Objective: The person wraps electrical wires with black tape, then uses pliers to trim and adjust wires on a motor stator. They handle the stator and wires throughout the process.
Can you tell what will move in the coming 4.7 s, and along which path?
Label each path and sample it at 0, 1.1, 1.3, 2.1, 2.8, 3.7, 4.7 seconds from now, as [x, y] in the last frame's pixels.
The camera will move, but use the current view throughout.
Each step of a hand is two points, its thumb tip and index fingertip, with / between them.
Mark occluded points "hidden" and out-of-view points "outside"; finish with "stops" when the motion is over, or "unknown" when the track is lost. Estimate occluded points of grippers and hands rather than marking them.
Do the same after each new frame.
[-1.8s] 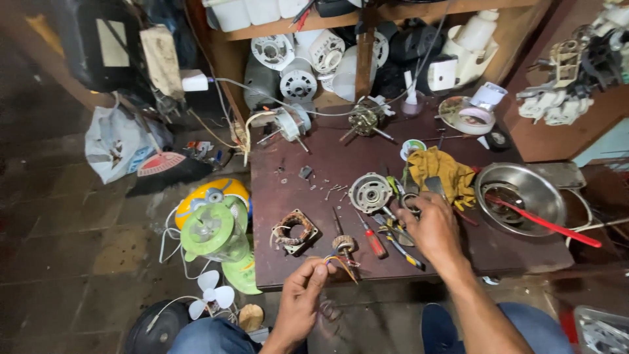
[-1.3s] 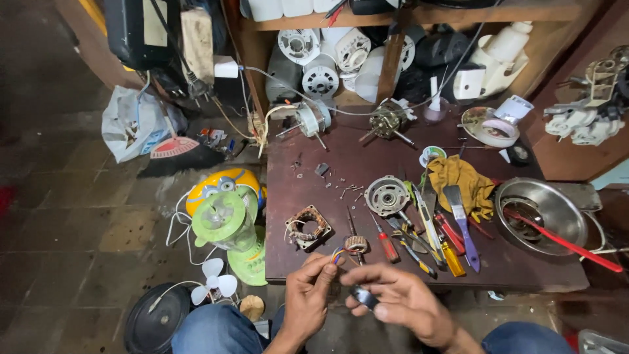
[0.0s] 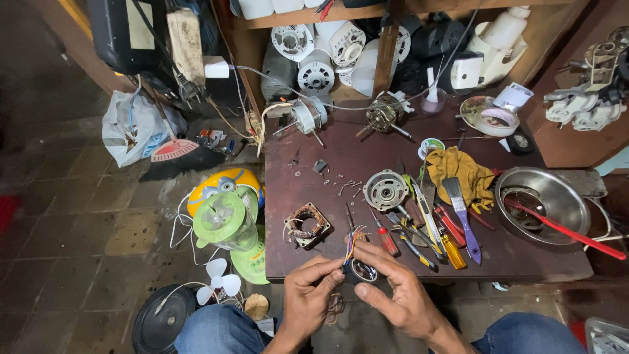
bundle of colored wires: [349, 252] [349, 263] [349, 259] [344, 261] [352, 270] [355, 289] [356, 281]
roll of black electrical tape: [362, 270] [357, 283] [359, 282] [358, 278] [364, 293] [366, 305] [358, 292]
left hand: [341, 271]/[345, 258] [334, 267]/[344, 272] [338, 265]/[344, 277] [339, 264]/[344, 265] [345, 272]/[349, 278] [352, 284]/[341, 279] [349, 275]/[349, 280]
right hand: [359, 287]/[350, 250] [348, 300]/[349, 263] [348, 299]/[350, 261] [351, 290]/[349, 264] [354, 281]/[348, 267] [364, 301]/[350, 260] [368, 288]/[361, 279]

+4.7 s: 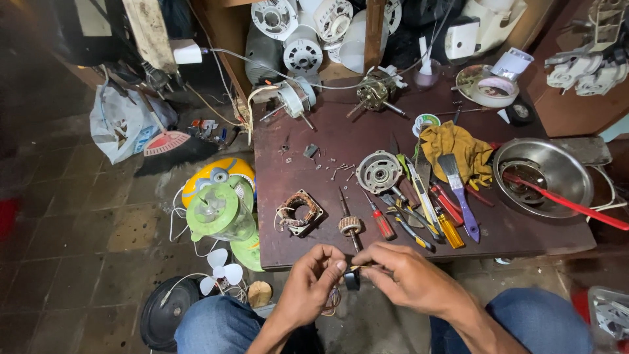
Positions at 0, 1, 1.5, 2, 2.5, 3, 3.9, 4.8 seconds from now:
roll of black electrical tape: [352, 279] [348, 276] [346, 270] [348, 270] [354, 276] [352, 264] [347, 273] [366, 276]
left hand: [343, 262]/[343, 267] [337, 257]/[343, 267] [329, 267]/[336, 260] [338, 261]/[335, 257] [338, 266]/[335, 270] [328, 255]/[334, 263] [327, 266]/[329, 261] [346, 264]/[349, 267]
right hand: [362, 274]/[355, 266] [352, 266]/[350, 262] [355, 268]/[344, 259] [359, 258]/[353, 253] [356, 262]/[348, 246] [340, 282]/[344, 238] [350, 268]/[348, 243] [371, 251]/[375, 233]

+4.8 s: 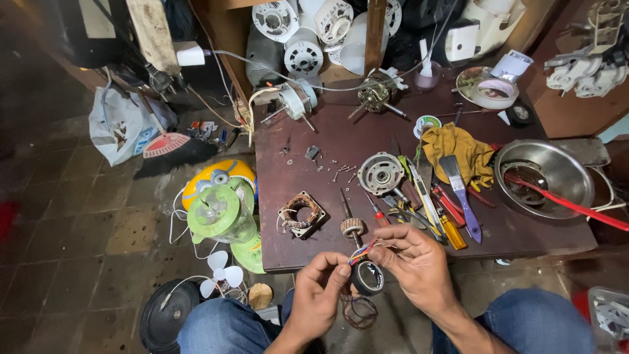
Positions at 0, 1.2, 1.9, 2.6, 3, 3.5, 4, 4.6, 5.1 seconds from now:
bundle of colored wires: [356, 258] [318, 276] [321, 277] [319, 270] [319, 265] [324, 261] [340, 265] [331, 267] [343, 273]
roll of black electrical tape: [368, 277] [322, 297] [324, 305] [333, 297] [334, 290] [336, 283] [359, 268] [360, 268] [370, 259]
left hand: [347, 265]/[351, 269] [308, 275]/[318, 271] [317, 280]/[325, 279] [334, 276]/[332, 272] [341, 272]/[334, 262] [340, 271]/[334, 261] [335, 257]/[340, 259] [338, 265]/[339, 263] [342, 266]/[347, 262]
right hand: [372, 253]/[376, 234] [360, 290]/[351, 278] [350, 286]/[342, 280] [341, 295]/[340, 275] [351, 280]/[336, 273] [352, 283]/[352, 294] [347, 278]/[353, 243] [344, 275]/[345, 253] [350, 265]/[353, 249]

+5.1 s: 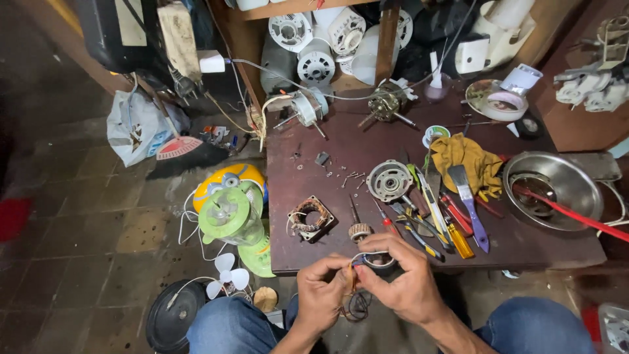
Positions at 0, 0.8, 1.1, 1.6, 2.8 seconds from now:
bundle of colored wires: [351, 275] [346, 268] [348, 256] [354, 251] [351, 266]
left hand: [350, 268]/[355, 264] [351, 264]/[351, 261] [352, 267]/[355, 266] [347, 265]/[354, 259] [338, 266]/[344, 266]
right hand: [358, 267]/[361, 251] [361, 268]/[356, 250] [362, 266]/[356, 256] [355, 265]/[351, 251] [356, 268]/[351, 263]

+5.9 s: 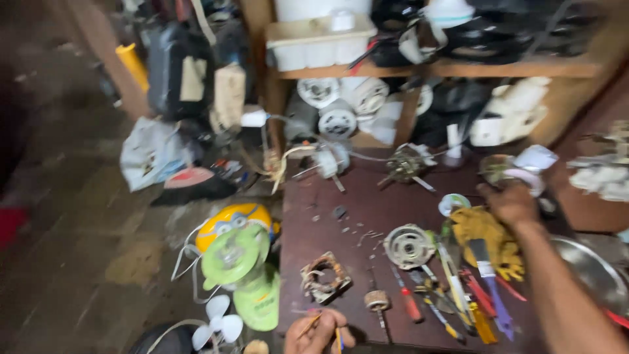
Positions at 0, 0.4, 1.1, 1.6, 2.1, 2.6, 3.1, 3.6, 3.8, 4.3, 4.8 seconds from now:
bundle of colored wires: [324, 323] [347, 338] [362, 341] [328, 345] [327, 344] [336, 340] outside outside outside outside [279, 268]
left hand: [330, 311]/[348, 324] [337, 313]/[358, 320] [362, 329]/[376, 328] [307, 305]/[321, 313] [306, 302]/[322, 310] [342, 328]/[347, 330] outside outside outside outside [280, 262]/[284, 276]
right hand: [477, 187]/[494, 199] [386, 323]/[383, 298] outside outside unknown

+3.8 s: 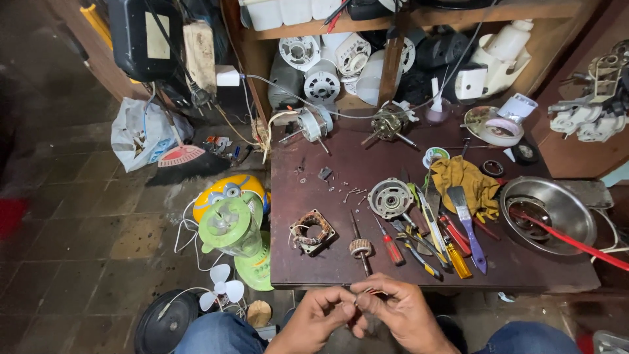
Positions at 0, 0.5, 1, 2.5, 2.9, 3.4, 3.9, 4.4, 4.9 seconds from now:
bundle of colored wires: [358, 300] [361, 297] [263, 222] [295, 215] [297, 215] [293, 209] [294, 211] stops
yellow cloth rag: [466, 185] [466, 185] [466, 185] [466, 185] [466, 185] [460, 164] [529, 120] [458, 171] [476, 179]
left hand: [352, 305]/[365, 310] [360, 306]/[361, 311] [263, 217]/[269, 230] [306, 203]/[305, 204] [304, 200]/[304, 206] [301, 195]/[303, 203] [299, 195]/[300, 205] [294, 192]/[296, 201] [288, 189]/[289, 192]
right hand: [361, 296]/[353, 288] [369, 293]/[363, 289] [366, 269]/[361, 262] [485, 233]/[483, 227] [488, 188]/[492, 168] [471, 161]/[463, 149] [545, 119]/[557, 110] [463, 187]/[456, 169] [424, 224]/[431, 208]

